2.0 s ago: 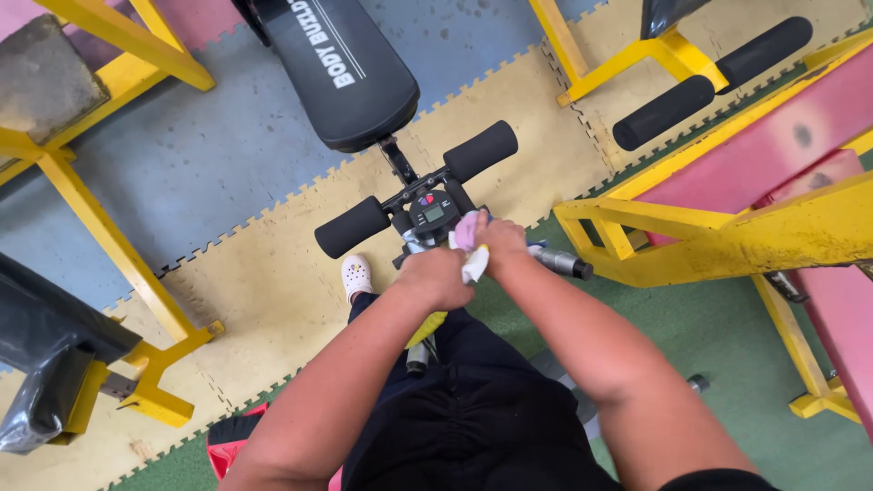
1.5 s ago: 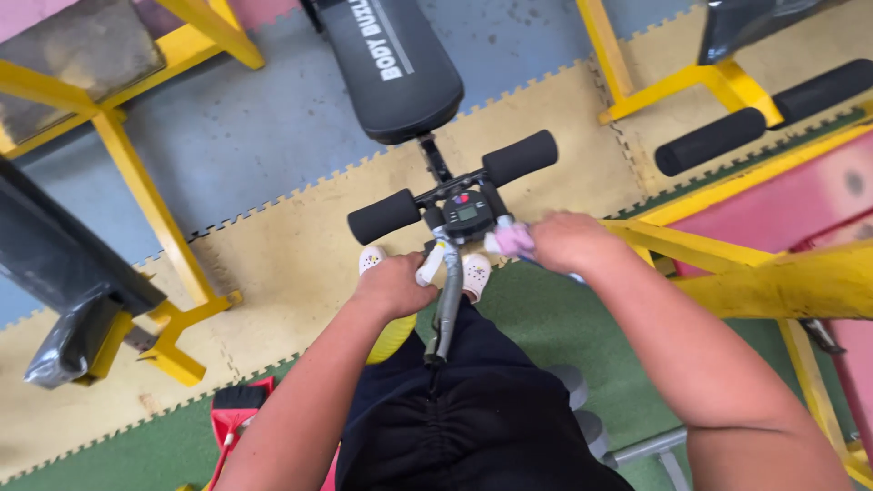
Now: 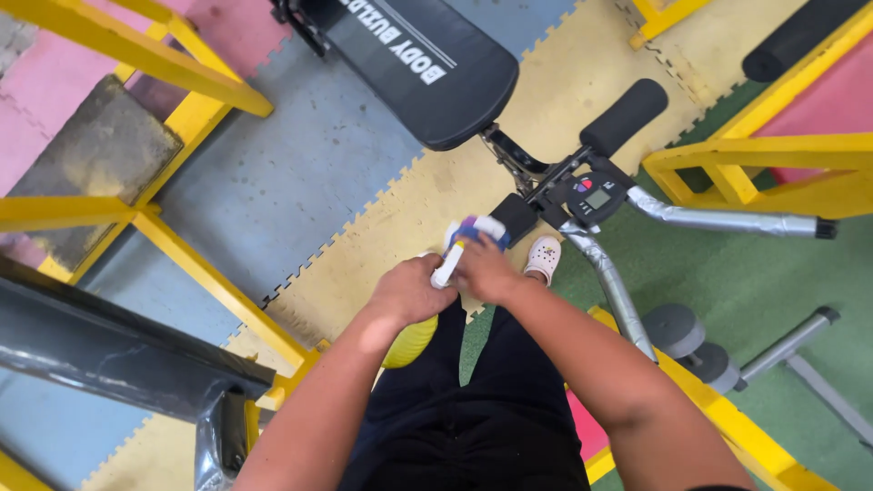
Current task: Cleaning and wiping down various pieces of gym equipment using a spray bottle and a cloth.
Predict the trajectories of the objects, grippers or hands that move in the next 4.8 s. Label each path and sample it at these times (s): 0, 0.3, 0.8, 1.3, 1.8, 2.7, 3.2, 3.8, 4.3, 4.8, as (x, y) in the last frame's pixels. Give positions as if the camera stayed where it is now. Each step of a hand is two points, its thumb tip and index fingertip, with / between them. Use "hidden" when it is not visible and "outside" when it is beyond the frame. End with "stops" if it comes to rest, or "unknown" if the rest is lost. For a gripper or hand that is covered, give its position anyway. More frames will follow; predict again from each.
yellow spray bottle with white nozzle: (416, 323) (422, 318) (427, 320) (425, 316) (448, 295) (524, 298) (514, 261) (475, 164) (509, 125) (507, 130)
blue, pink and white cloth: (479, 233) (533, 202) (506, 275) (478, 298) (494, 211) (574, 206) (573, 189) (560, 163) (658, 82) (600, 128)
left hand: (450, 293)/(444, 272) (462, 290)/(453, 265) (469, 297)/(462, 268) (468, 290)/(458, 265) (487, 260)/(472, 244) (573, 267)/(550, 242) (566, 239)/(553, 207) (530, 158)/(531, 139) (566, 116)/(557, 108) (562, 126)/(554, 115)
right hand: (463, 273)/(451, 255) (528, 228)/(539, 205) (523, 276)/(517, 266) (491, 285)/(485, 278) (479, 249)/(468, 238) (576, 249)/(552, 235) (562, 223)/(545, 220) (542, 183)/(533, 179) (648, 118)/(658, 97) (601, 150)/(599, 132)

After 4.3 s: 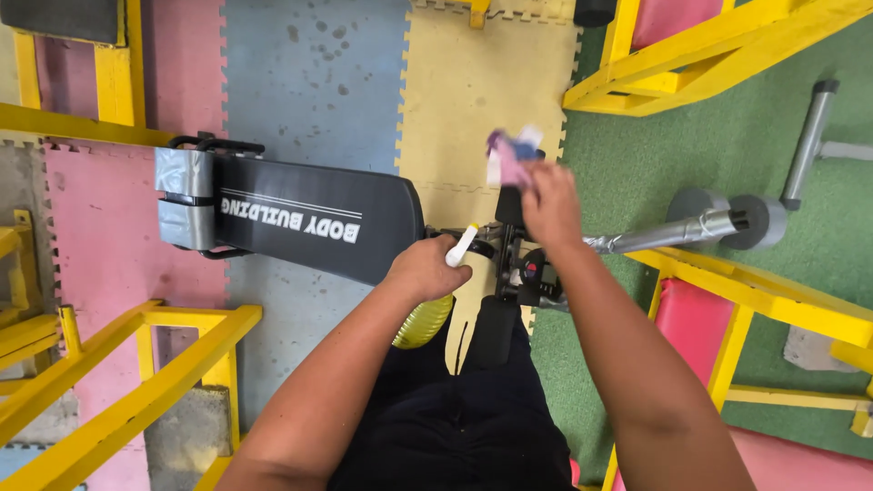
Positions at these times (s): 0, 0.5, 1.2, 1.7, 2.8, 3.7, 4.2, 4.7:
yellow spray bottle with white nozzle: (431, 307) (432, 307) (465, 289) (490, 284) (464, 300) (432, 330) (412, 395) (402, 339)
blue, pink and white cloth: (513, 157) (499, 213) (512, 196) (535, 180) (506, 164) (514, 205) (459, 297) (442, 223)
left hand: (465, 271)/(455, 250) (469, 274)/(457, 251) (492, 246)/(476, 234) (520, 242)/(502, 229) (488, 257)/(473, 243) (461, 296)/(449, 281) (428, 354)/(415, 336) (417, 300)/(406, 295)
right hand: (529, 189)/(523, 169) (514, 230)/(500, 217) (531, 212)/(526, 206) (531, 200)/(533, 197) (494, 179)/(494, 169) (505, 236)/(492, 212) (461, 295)/(455, 287) (444, 243)/(445, 224)

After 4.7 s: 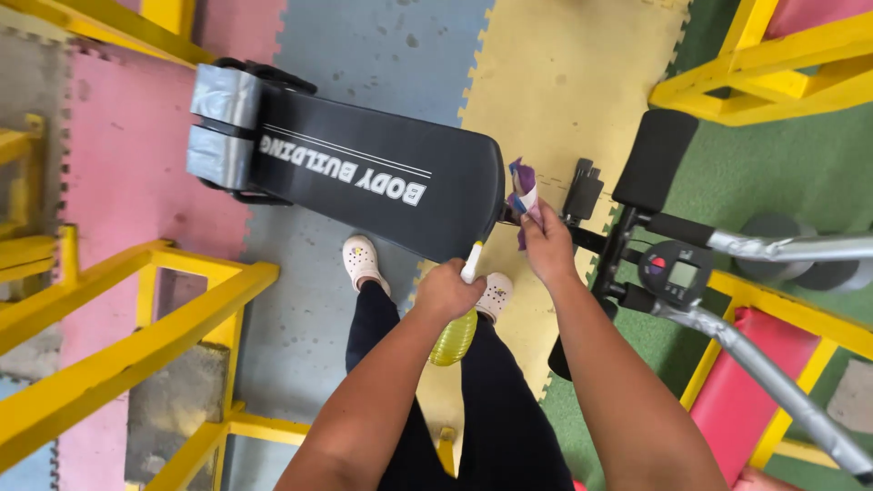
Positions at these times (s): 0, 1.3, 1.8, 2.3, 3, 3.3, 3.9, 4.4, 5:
yellow spray bottle with white nozzle: (457, 325) (400, 285) (397, 280) (407, 283) (383, 272) (389, 276) (414, 296) (371, 308) (302, 274)
blue, pink and white cloth: (524, 195) (434, 229) (419, 232) (461, 153) (496, 139) (477, 242) (512, 225) (447, 232) (313, 183)
left hand: (484, 280)/(466, 274) (421, 254)/(415, 237) (414, 247)/(405, 225) (427, 251)/(418, 237) (415, 249)/(411, 233) (423, 254)/(422, 241) (450, 271)/(444, 254) (396, 276)/(389, 264) (312, 243)/(310, 245)
right hand: (524, 218)/(525, 198) (431, 269)/(419, 246) (412, 271)/(404, 245) (451, 191)/(445, 159) (489, 158)/(506, 141) (467, 263)/(492, 243) (491, 258)/(498, 224) (441, 266)/(427, 234) (311, 213)/(293, 191)

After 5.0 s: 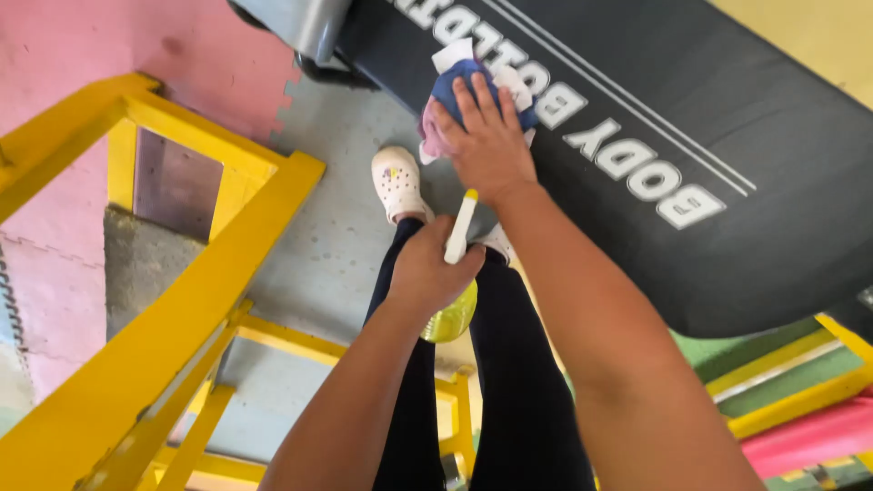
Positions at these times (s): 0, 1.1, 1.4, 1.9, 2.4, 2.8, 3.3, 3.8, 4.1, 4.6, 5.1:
yellow spray bottle with white nozzle: (452, 297) (538, 356) (603, 395) (637, 376) (487, 239) (496, 269) (479, 254) (417, 238) (392, 222) (447, 223) (377, 225)
blue, pink and white cloth: (473, 102) (583, 212) (806, 118) (815, 221) (559, 124) (764, 139) (702, 95) (445, 99) (379, 38) (601, 65) (383, 53)
left hand: (480, 248)/(463, 239) (584, 308)/(561, 275) (671, 346)/(639, 313) (718, 329)/(688, 290) (549, 187)/(525, 172) (561, 228)/(541, 201) (531, 198)/(513, 177) (436, 179)/(425, 167) (400, 163)/(386, 159) (469, 159)/(455, 159) (388, 169)/(371, 159)
right hand: (452, 156)/(435, 109) (572, 248)/(551, 212) (730, 160)/(784, 95) (740, 265)/(804, 211) (524, 174)/(538, 118) (668, 151)/(754, 105) (664, 159)/(692, 87) (429, 154)/(406, 125) (365, 91)/(343, 63) (558, 116)/(566, 61) (373, 107)/(351, 77)

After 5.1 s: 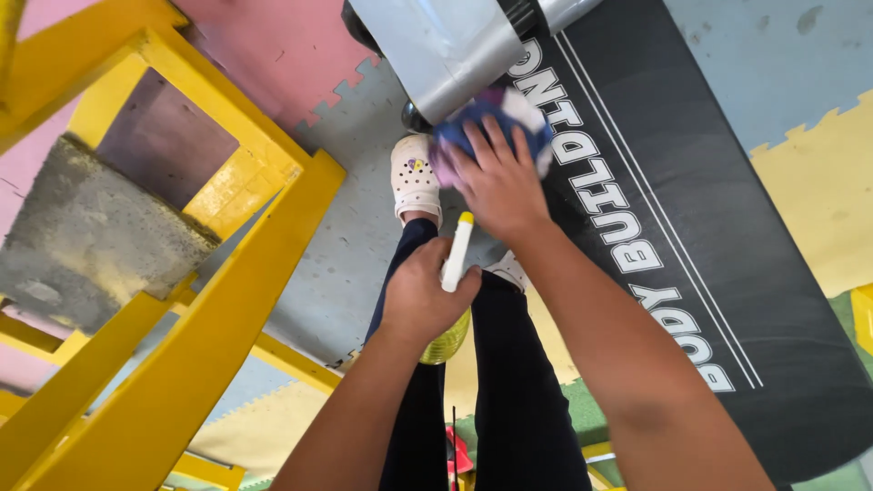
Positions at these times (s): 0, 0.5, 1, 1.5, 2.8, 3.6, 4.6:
yellow spray bottle with white nozzle: (446, 321) (491, 269) (529, 280) (511, 280) (638, 415) outside (528, 248)
blue, pink and white cloth: (491, 136) (542, 103) (618, 178) (619, 34) (692, 347) outside (654, 35)
left hand: (476, 271)/(456, 247) (533, 211)/(512, 185) (580, 221)/(556, 197) (561, 222)/(531, 200) (714, 379)/(678, 341) outside/(820, 476) (587, 188)/(552, 169)
right hand: (458, 180)/(449, 144) (502, 145)/(502, 102) (577, 241)/(584, 191) (559, 83)/(584, 25) (623, 374)/(649, 338) outside/(812, 472) (574, 37)/(600, 13)

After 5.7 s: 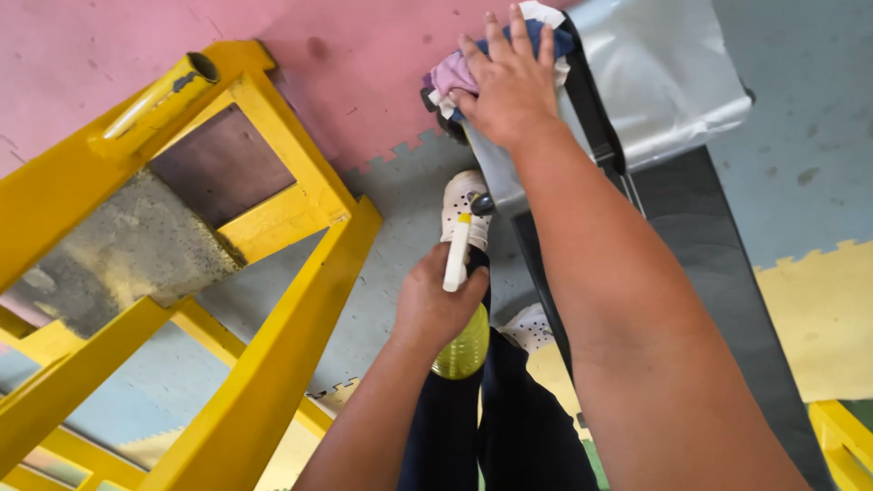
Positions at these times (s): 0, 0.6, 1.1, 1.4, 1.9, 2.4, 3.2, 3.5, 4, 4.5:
yellow spray bottle with white nozzle: (461, 325) (533, 336) (545, 249) (558, 317) outside outside outside outside outside outside
blue, pink and white cloth: (499, 57) (653, 139) (690, 117) (710, 105) (743, 384) (758, 396) (716, 477) (644, 421) outside outside
left hand: (482, 272)/(463, 252) (578, 271)/(551, 241) (600, 188)/(570, 165) (614, 255)/(586, 231) outside/(619, 440) (687, 488)/(658, 442) outside/(631, 449) outside outside outside
right hand: (454, 98)/(463, 36) (635, 194)/(633, 160) unknown

